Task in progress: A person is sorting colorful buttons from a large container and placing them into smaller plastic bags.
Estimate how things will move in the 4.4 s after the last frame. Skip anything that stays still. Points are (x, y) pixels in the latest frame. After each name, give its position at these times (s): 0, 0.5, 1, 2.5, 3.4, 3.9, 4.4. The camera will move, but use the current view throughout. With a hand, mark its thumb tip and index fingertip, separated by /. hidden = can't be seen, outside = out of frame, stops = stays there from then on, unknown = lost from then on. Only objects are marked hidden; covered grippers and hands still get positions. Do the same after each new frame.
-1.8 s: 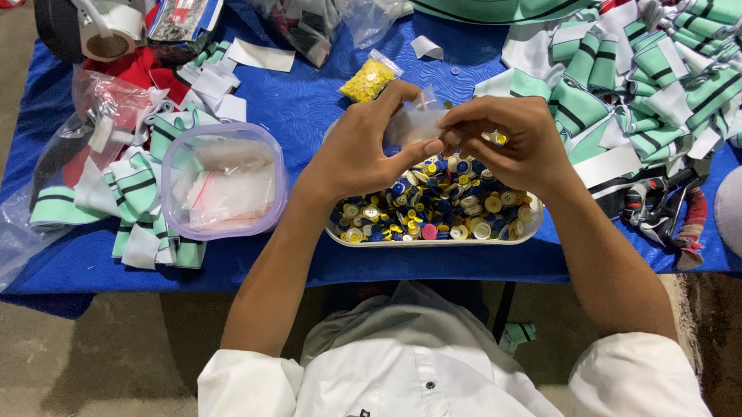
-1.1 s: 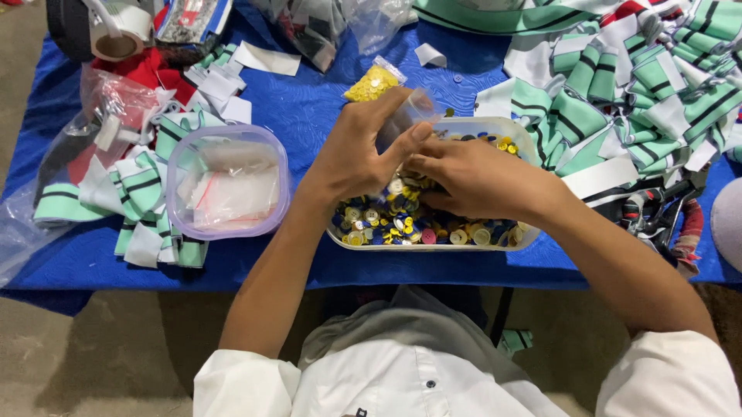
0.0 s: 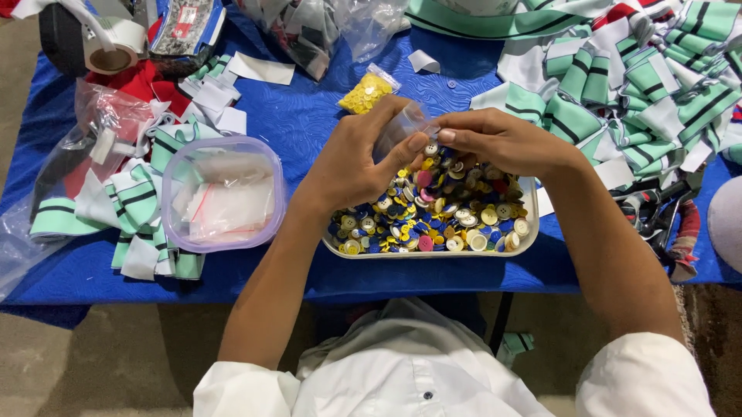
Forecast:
small clear zip bag: (402, 131) (404, 130) (403, 132) (408, 134) (416, 148) (409, 138) (406, 138)
left hand: (424, 141)/(426, 119) (425, 139)/(425, 121) (425, 137)/(425, 124) (432, 149)/(423, 118) (436, 165)/(427, 137) (428, 148)/(420, 134) (430, 145)/(419, 135)
right hand: (445, 143)/(414, 134) (441, 147)/(416, 147) (452, 149)/(424, 139) (440, 155)/(421, 153) (449, 143)/(436, 125) (444, 148)/(432, 142) (433, 178)/(417, 167)

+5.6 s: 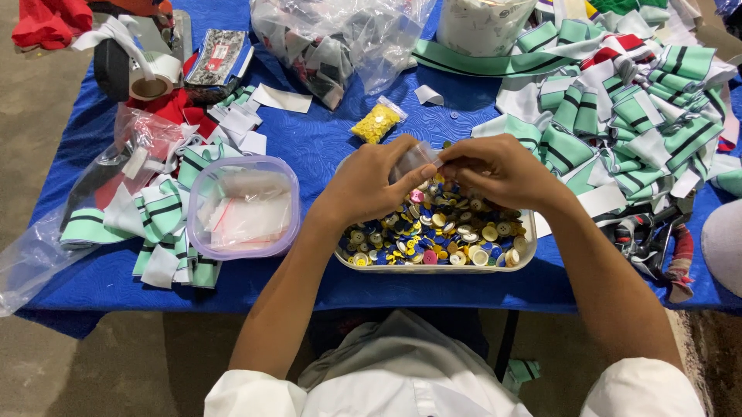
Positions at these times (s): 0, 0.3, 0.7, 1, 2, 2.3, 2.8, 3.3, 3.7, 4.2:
right hand: (452, 172)/(434, 163) (459, 161)/(434, 155) (462, 164)/(440, 151) (452, 165)/(436, 154) (446, 199)/(422, 186) (444, 188)/(429, 177) (453, 161)/(435, 156) (454, 175)/(437, 160) (452, 180)/(439, 168) (452, 168)/(440, 161)

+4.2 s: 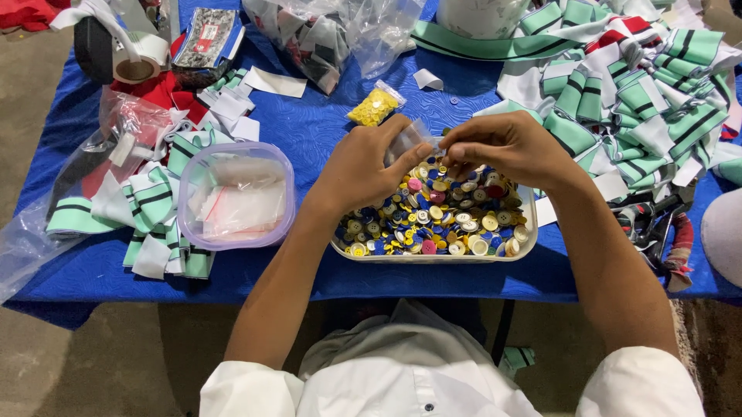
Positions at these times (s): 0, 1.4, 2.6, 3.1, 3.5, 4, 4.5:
small clear zip bag: (409, 141) (422, 157) (414, 148) (415, 154) (412, 143) stops
left hand: (431, 148)/(414, 146) (438, 173)/(434, 153) (435, 159)/(420, 141) (438, 167)/(423, 152) (437, 158)/(423, 144) (432, 152)/(424, 129) (431, 152)/(419, 122)
right hand: (452, 153)/(440, 146) (458, 150)/(447, 139) (443, 176)/(429, 170) (453, 157)/(445, 148) (467, 154)/(446, 149) (437, 205)/(422, 194) (448, 167)/(427, 158)

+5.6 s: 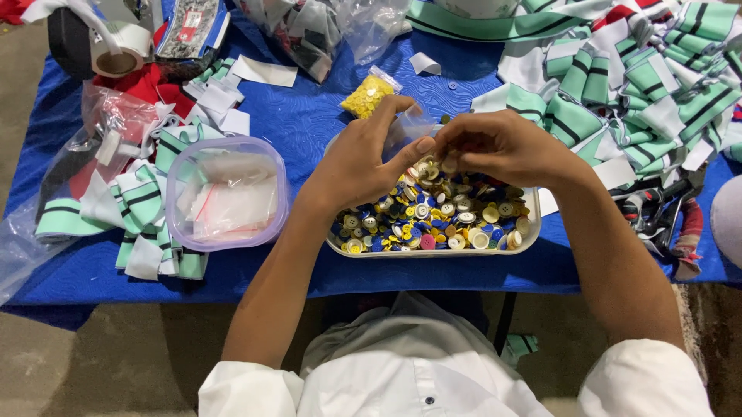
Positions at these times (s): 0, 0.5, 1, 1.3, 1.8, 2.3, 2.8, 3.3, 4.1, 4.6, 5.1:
small clear zip bag: (409, 131) (409, 134) (408, 138) (414, 151) (416, 163) (398, 123) (400, 126) stops
left hand: (428, 146)/(418, 112) (430, 146)/(420, 116) (432, 148)/(418, 133) (438, 168)/(421, 148) (440, 183)/(430, 159) (423, 135)/(414, 116) (425, 139)/(416, 125) (426, 141)/(417, 128) stops
right hand: (444, 167)/(429, 151) (441, 171)/(434, 159) (454, 152)/(442, 151) (456, 148)/(447, 146) (448, 156)/(441, 154) (431, 175)/(423, 166) (443, 174)/(427, 165) (444, 160)/(427, 154) (440, 163)/(427, 160) (445, 156)/(427, 152) (446, 157)/(427, 151)

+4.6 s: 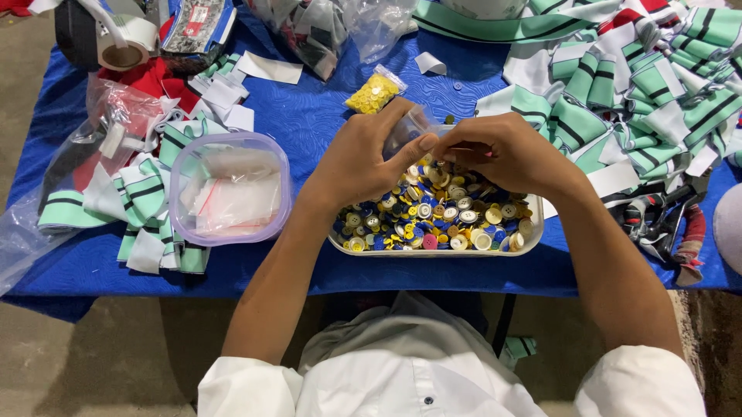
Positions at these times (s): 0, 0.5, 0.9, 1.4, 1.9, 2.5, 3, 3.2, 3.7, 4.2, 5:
small clear zip bag: (408, 130) (408, 129) (407, 130) (408, 131) (410, 131) (417, 147) (418, 144) (407, 131) stops
left hand: (436, 141)/(426, 130) (435, 142)/(425, 130) (434, 142)/(425, 133) (436, 143)/(425, 131) (436, 143)/(425, 131) (443, 163)/(433, 142) (443, 164)/(435, 142) (433, 142)/(428, 128) (435, 146)/(427, 127) stops
right hand: (451, 156)/(433, 152) (452, 157)/(433, 151) (454, 150)/(434, 142) (460, 141)/(438, 134) (455, 156)/(435, 146) (465, 145)/(460, 132) (459, 134)/(449, 121) (459, 134)/(447, 123) (432, 188)/(417, 179) (446, 159)/(426, 149) (450, 143)/(434, 131)

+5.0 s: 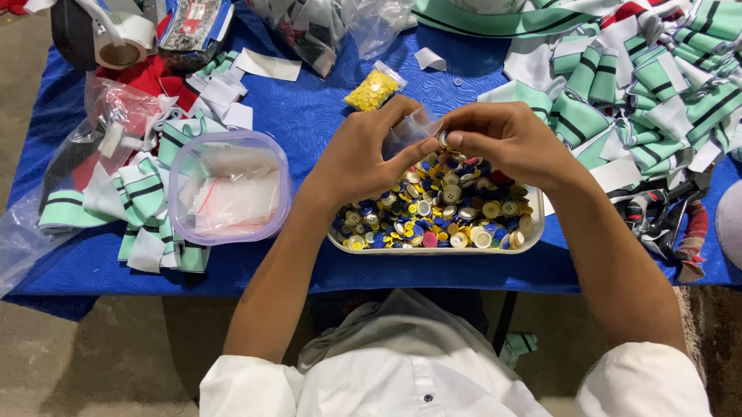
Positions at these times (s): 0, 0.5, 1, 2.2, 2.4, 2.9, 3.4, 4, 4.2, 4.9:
right hand: (450, 138)/(433, 126) (441, 149)/(437, 140) (452, 130)/(443, 122) (429, 188)/(417, 172) (435, 178)/(420, 172) (448, 152)/(434, 147) (450, 158)/(429, 148) (445, 165)/(430, 165) (447, 180)/(425, 167) (450, 168)/(431, 157)

